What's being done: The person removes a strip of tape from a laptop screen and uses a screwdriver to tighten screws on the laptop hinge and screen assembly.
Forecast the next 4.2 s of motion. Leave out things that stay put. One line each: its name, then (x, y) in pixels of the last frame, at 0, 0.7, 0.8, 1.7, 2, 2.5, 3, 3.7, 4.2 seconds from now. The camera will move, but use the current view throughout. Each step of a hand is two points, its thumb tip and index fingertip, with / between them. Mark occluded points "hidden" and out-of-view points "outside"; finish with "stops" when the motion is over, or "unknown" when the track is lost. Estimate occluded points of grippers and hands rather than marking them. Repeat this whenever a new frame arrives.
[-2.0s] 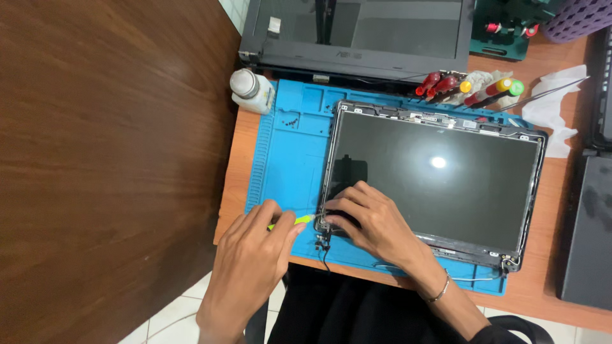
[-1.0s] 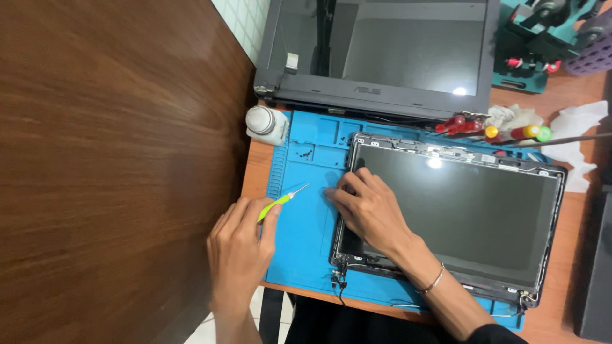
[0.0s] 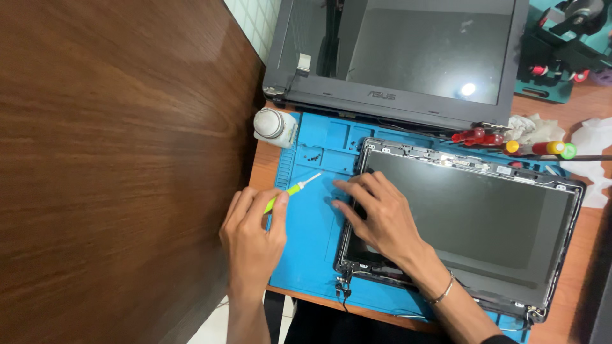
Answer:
lime green screwdriver: (291, 191) (322, 228) (326, 230) (352, 220) (361, 182) (372, 160) (376, 156) (367, 149) (374, 147)
tiny black screw: (322, 172) (365, 208) (369, 210) (383, 209) hidden hidden hidden hidden hidden
left hand: (283, 195)/(281, 196) (310, 230)/(306, 229) (315, 231)/(311, 230) (344, 226)/(337, 216) (357, 186)/(345, 186) (370, 163)/(356, 164) (373, 155)/(358, 160) (366, 156)/(374, 154) (373, 159)/(380, 154)
right hand: (337, 206)/(337, 183) (365, 213)/(364, 205) (369, 215)/(368, 207) (379, 212)/(377, 203) (388, 204)/(400, 165) (400, 201)/(405, 178) stops

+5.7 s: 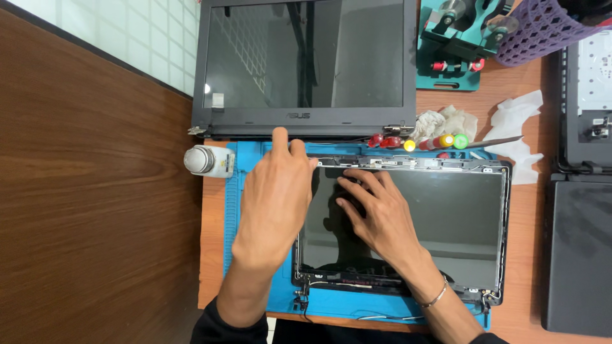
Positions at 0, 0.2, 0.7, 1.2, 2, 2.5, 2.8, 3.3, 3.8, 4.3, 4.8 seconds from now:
lime green screwdriver: hidden hidden hidden (252, 188) (219, 212) (217, 201) (218, 210) (234, 225) (257, 229) (287, 202) (298, 173)
tiny black screw: hidden hidden hidden hidden hidden (256, 183) (262, 193) (282, 204) (301, 209) hidden hidden
left hand: (311, 161)/(295, 160) (302, 166)/(302, 156) (298, 158)/(293, 154) (246, 183)/(235, 191) (214, 215)/(217, 213) (210, 202)/(210, 205) (209, 210)/(209, 212) (223, 222)/(219, 224) (249, 227)/(243, 227) (288, 203)/(271, 208) (297, 174)/(283, 177)
right hand: (342, 203)/(340, 179) (342, 203)/(341, 180) (340, 203)/(339, 180) (322, 206)/(321, 185) (270, 215)/(270, 208) (272, 213)/(269, 205) (266, 216)/(260, 191) (282, 212)/(281, 205) (302, 215)/(303, 209) (324, 214)/(328, 185) (340, 214)/(339, 191)

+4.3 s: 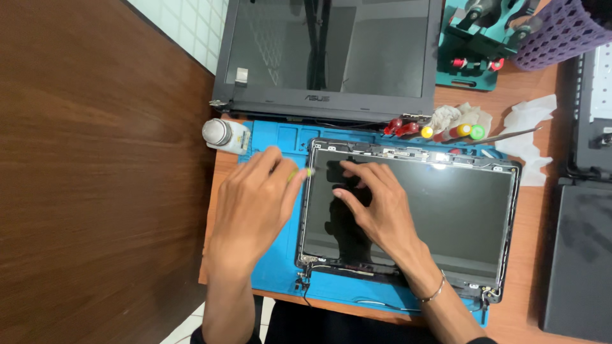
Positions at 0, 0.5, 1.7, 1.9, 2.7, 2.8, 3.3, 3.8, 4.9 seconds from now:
lime green screwdriver: (306, 173) (317, 147) (325, 143) hidden hidden hidden hidden hidden hidden
left hand: (306, 174)/(289, 178) (317, 148)/(302, 151) (312, 145)/(314, 144) (328, 147)/(319, 141) (311, 147)/(313, 146) (313, 148)/(318, 144) (316, 148)/(320, 143) (309, 153)/(313, 142) (322, 146)/(323, 131)
right hand: (337, 194)/(343, 165) (352, 196)/(353, 173) stops

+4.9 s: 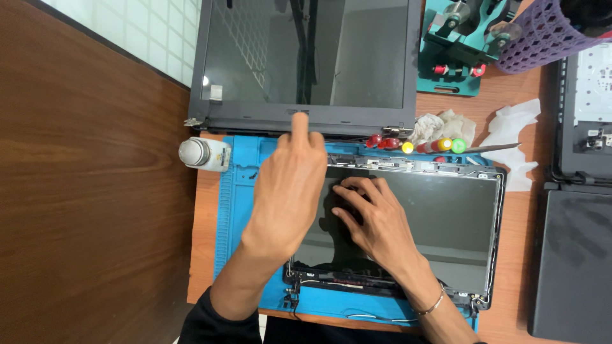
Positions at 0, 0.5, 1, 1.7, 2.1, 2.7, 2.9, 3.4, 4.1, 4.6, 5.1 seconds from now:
left hand: (303, 166)/(303, 150) (315, 162)/(300, 157) (307, 152)/(296, 149) (303, 172)/(317, 142) (303, 168)/(313, 142) (312, 169)/(323, 146) (318, 154)/(310, 139) (306, 170)/(317, 144) (301, 168)/(316, 137) (303, 165)/(314, 145) (300, 163)/(313, 136)

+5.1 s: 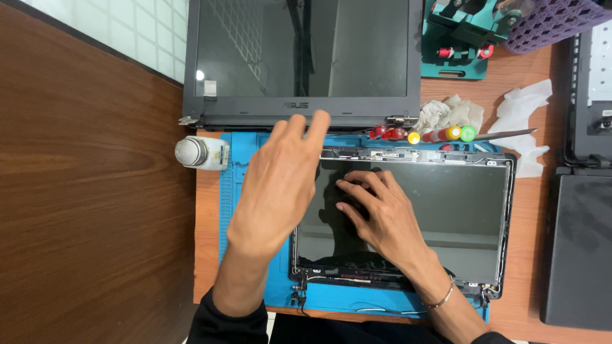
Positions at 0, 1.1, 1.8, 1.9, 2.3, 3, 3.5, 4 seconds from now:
lime green screwdriver: hidden hidden hidden hidden hidden hidden (232, 189) (214, 205)
left hand: (301, 159)/(315, 129) (310, 159)/(318, 139) (306, 160)/(315, 138) (310, 163)/(322, 136) (300, 159)/(311, 131) (302, 149)/(289, 143) (229, 194)/(224, 188) (206, 205)/(205, 205)
right hand: (341, 208)/(340, 183) (340, 207)/(340, 183) (341, 207)/(340, 184) (341, 207)/(340, 184) (341, 207)/(339, 182) (341, 205)/(339, 180) (319, 210)/(316, 183) (293, 202)/(289, 178)

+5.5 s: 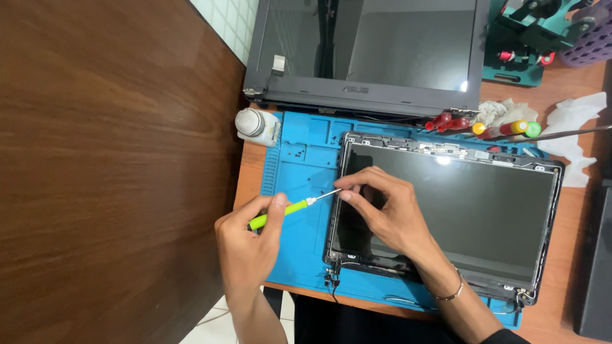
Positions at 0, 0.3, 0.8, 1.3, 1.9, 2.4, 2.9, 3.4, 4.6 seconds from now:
lime green screwdriver: (295, 207) (296, 212) (303, 225) (338, 241) (412, 230) (439, 206) (341, 205) (336, 204) (326, 250)
laptop screen assembly without bezel: (443, 215) (443, 215) (443, 215) (443, 215) (443, 215) (426, 214) (438, 218) (442, 221) (450, 225)
tiny black screw: (341, 189) (341, 194) (351, 206) (388, 221) (465, 221) (493, 206) (377, 187) (368, 185) (362, 248)
left hand: (281, 196)/(281, 205) (285, 201)/(282, 211) (292, 215)/(288, 220) (337, 241)/(331, 233) (411, 237)/(405, 224) (436, 205)/(429, 200) (336, 200)/(336, 202) (333, 200)/(339, 192) (320, 254)/(315, 246)
right hand: (342, 195)/(337, 184) (343, 198)/(342, 190) (351, 212)/(351, 203) (383, 221)/(385, 213) (471, 231)/(476, 209) (561, 214)/(580, 193) (551, 214)/(578, 192) (552, 217)/(576, 195) (380, 272)/(374, 254)

